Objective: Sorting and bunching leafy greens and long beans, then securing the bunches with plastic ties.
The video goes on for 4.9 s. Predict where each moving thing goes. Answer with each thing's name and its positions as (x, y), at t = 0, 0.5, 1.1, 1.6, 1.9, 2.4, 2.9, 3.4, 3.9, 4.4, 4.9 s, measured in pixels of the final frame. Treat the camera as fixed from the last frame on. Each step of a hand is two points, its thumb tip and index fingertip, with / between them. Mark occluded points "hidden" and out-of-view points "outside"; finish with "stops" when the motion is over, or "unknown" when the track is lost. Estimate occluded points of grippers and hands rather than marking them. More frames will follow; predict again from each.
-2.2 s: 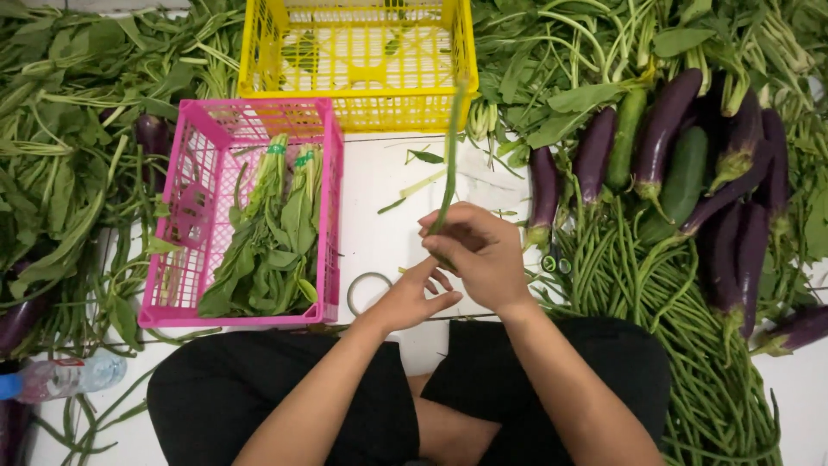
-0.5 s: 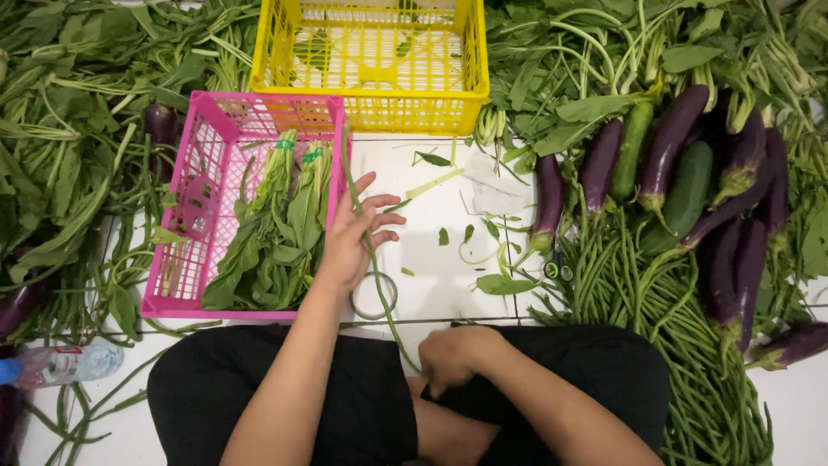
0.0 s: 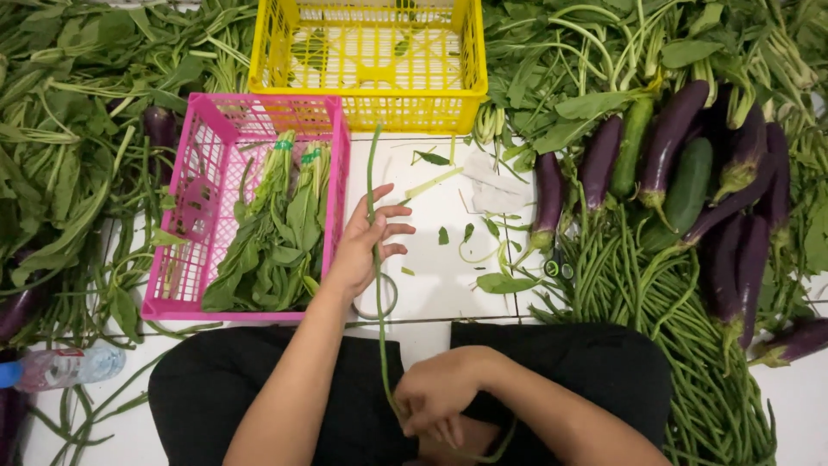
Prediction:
bunch of long green beans: (379, 285) (386, 285) (396, 285) (399, 288) (398, 288) (395, 285) (391, 287) (392, 287) (389, 286) (383, 282) (383, 282)
long green bean: hidden hidden hidden hidden (605, 282) (540, 250) (608, 229) (572, 176) (416, 260) (408, 286) (413, 316)
left hand: (386, 216)/(390, 187) (395, 219)/(402, 203) (409, 224)/(416, 208) (412, 226)/(418, 210) (412, 225)/(418, 208) (410, 223)/(418, 207) (406, 223)/(415, 207) (411, 225)/(418, 207) (392, 215)/(397, 194) (368, 204)/(377, 189) (360, 202)/(370, 188)
right hand: (419, 433)/(428, 437) (473, 301)/(471, 291) (625, 254)/(633, 267) (599, 277)/(602, 284) (606, 273)/(607, 278) (556, 282)/(555, 283) (602, 233)/(606, 229) (571, 178)/(563, 167) (404, 249)/(400, 234) (413, 309)/(415, 289) (431, 337)/(439, 339)

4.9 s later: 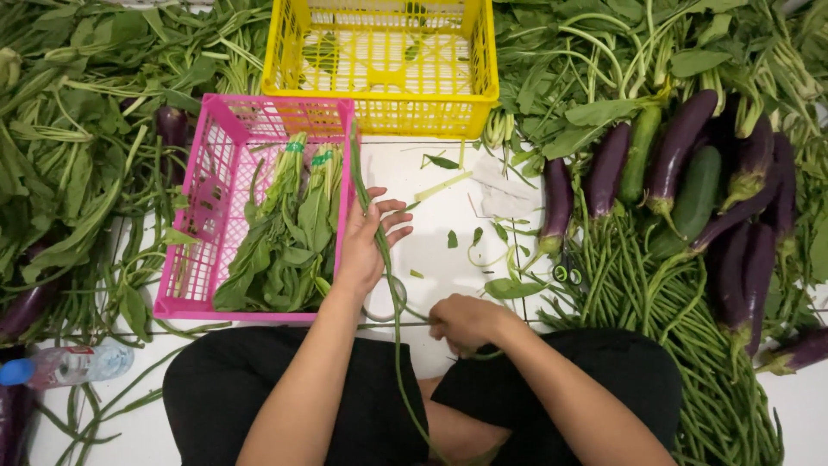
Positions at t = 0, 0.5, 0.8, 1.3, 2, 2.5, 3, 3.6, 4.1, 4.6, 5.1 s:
long green bean: (420, 316) (401, 343) (396, 363) (452, 410) (463, 397) (466, 396) (466, 394) (460, 395) hidden hidden hidden
long green bean: hidden hidden hidden hidden hidden (604, 292) (586, 283) (510, 234) (418, 227) (434, 266) (432, 281)
left hand: (370, 202)/(379, 188) (370, 203)/(380, 189) (375, 206)/(384, 192) (393, 218)/(400, 200) (396, 213)/(404, 198) (396, 213)/(406, 198) (401, 213)/(411, 198) (409, 215)/(419, 201) (410, 218)/(423, 207) (383, 207)/(395, 206) (354, 199)/(370, 195)
right hand: (438, 337)/(445, 340) (392, 336)/(401, 344) (400, 357)/(412, 346) (522, 266)/(522, 251) (598, 273)/(617, 262) (602, 284)/(609, 283) (583, 280)/(592, 289) (497, 236)/(500, 235) (407, 239)/(417, 236) (440, 282)/(439, 279) (444, 304)/(446, 300)

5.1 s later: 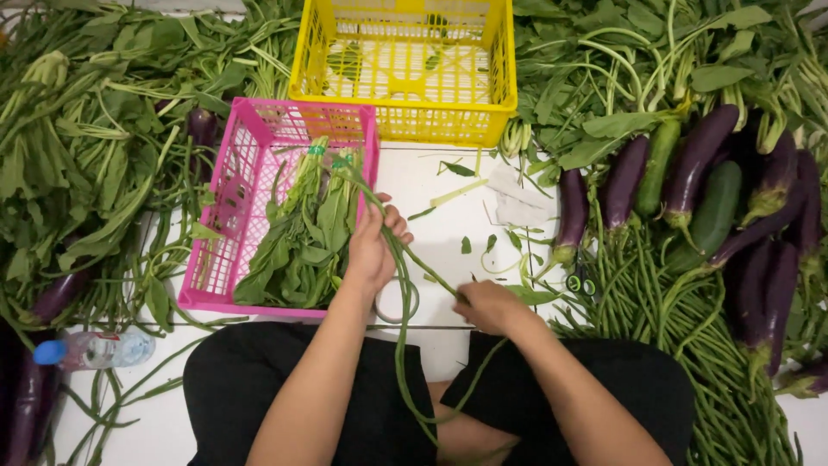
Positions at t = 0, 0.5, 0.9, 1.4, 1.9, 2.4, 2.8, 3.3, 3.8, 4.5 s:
long green bean: (446, 286) (412, 369) (435, 358) (443, 359) (446, 358) (444, 358) (445, 357) (445, 357) (446, 359) (438, 357)
long green bean: hidden hidden hidden hidden hidden (631, 251) (625, 263) (625, 263) (637, 279) (598, 229)
left hand: (372, 202)/(388, 199) (383, 205)/(395, 198) (400, 207)/(411, 203) (419, 217)/(424, 205) stops
right hand: (457, 310)/(459, 306) (421, 405)/(433, 399) (502, 306)/(501, 302) (645, 281)/(657, 282) (652, 284)/(659, 282) (632, 270)/(641, 266) (626, 270)/(634, 267) (626, 272)/(634, 269) (639, 290)/(643, 279) (597, 254)/(605, 242)

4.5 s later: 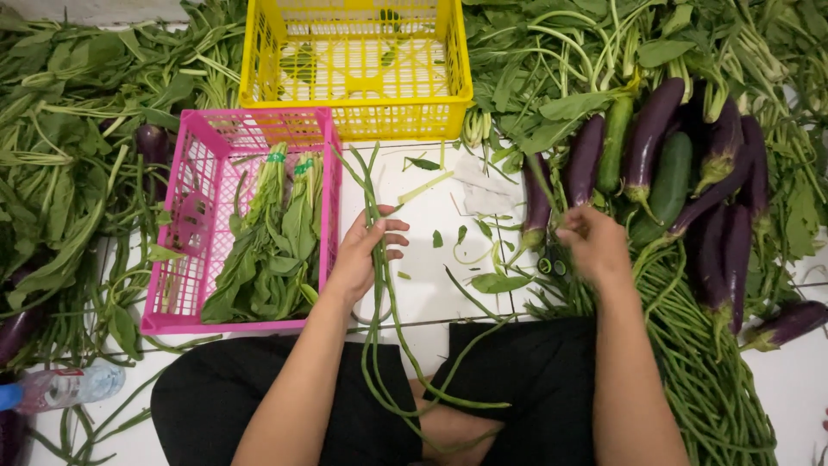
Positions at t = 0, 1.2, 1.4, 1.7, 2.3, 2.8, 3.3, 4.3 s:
long green bean: (556, 214) (399, 250) (436, 268) (447, 272) (381, 351) (386, 358) hidden hidden
left hand: (379, 219)/(389, 209) (378, 220)/(389, 206) (359, 217)/(369, 207) (353, 214)/(362, 206) (357, 217)/(364, 206) (362, 218)/(372, 208) (363, 216)/(374, 208) (372, 219)/(382, 209)
right hand: (557, 238)/(564, 226) (400, 265)/(406, 256) (451, 287)/(454, 284) (491, 306)/(496, 316) (388, 420)/(378, 400) (407, 372)/(418, 365) (443, 308)/(446, 294) (605, 272)/(613, 263)

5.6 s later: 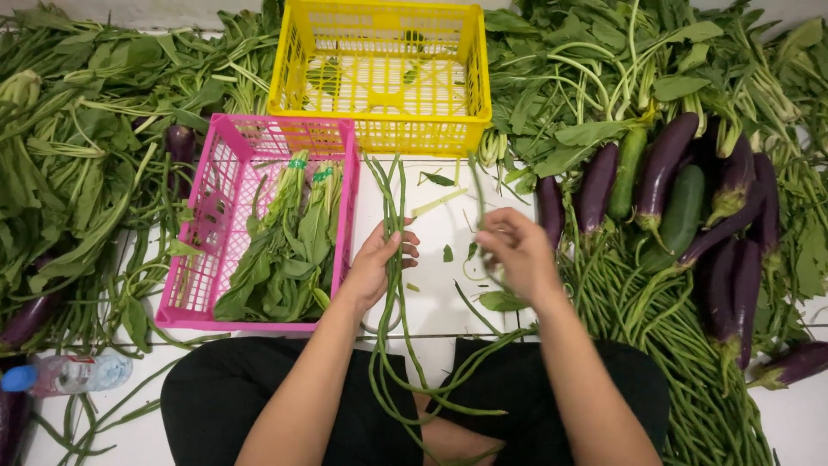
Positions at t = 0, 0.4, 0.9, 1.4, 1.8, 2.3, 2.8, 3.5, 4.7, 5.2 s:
long green bean: (481, 233) (421, 247) (423, 297) (416, 300) (407, 313) (424, 350) hidden hidden hidden hidden
long green bean: hidden hidden hidden hidden hidden hidden hidden (595, 274) (451, 217) (429, 238)
left hand: (397, 231)/(409, 219) (407, 235)/(416, 217) (397, 233)/(409, 219) (362, 220)/(368, 207) (365, 219)/(375, 206) (363, 217)/(376, 204) (382, 225)/(386, 213) (381, 226)/(392, 211) (395, 235)/(401, 216) (403, 237)/(408, 218)
right hand: (476, 234)/(480, 223) (415, 244)/(423, 237) (412, 256)/(411, 234) (427, 316)/(428, 309) (406, 323)/(409, 334) (437, 381)/(456, 392) (579, 264)/(586, 268) (600, 279)/(602, 274) (451, 231)/(436, 194) (420, 245)/(431, 236)

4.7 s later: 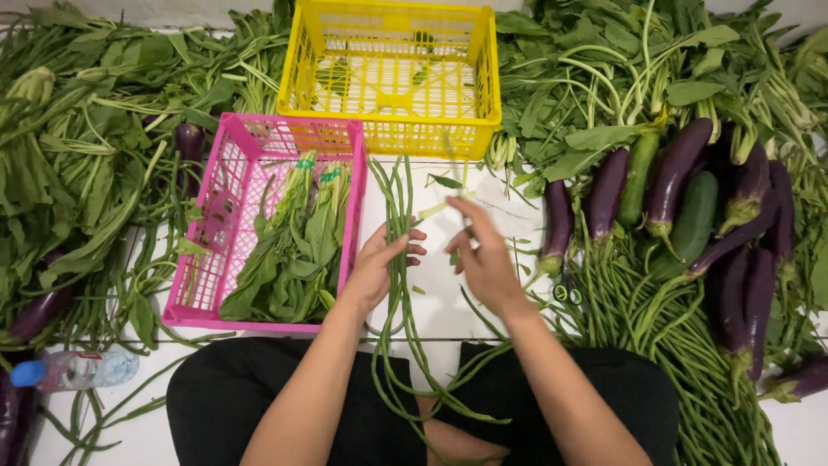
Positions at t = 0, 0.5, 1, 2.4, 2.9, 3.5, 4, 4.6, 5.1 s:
long green bean: (462, 220) (438, 240) (426, 271) hidden hidden hidden hidden hidden hidden
long green bean: hidden hidden hidden hidden hidden hidden (578, 289) (543, 246) (490, 200)
left hand: (404, 236)/(410, 218) (412, 239)/(417, 220) (375, 222)/(379, 205) (377, 220)/(388, 209) (385, 221)/(394, 207) (397, 230)/(403, 221) (395, 231)/(399, 219) (405, 246)/(407, 217) (407, 247)/(411, 219)
right hand: (461, 234)/(446, 197) (429, 247)/(440, 239) (434, 285)/(436, 274) (434, 362)/(433, 361) (585, 264)/(585, 257) (575, 278)/(592, 281) (581, 290)/(593, 285) (540, 265)/(543, 261) (487, 213)/(484, 205)

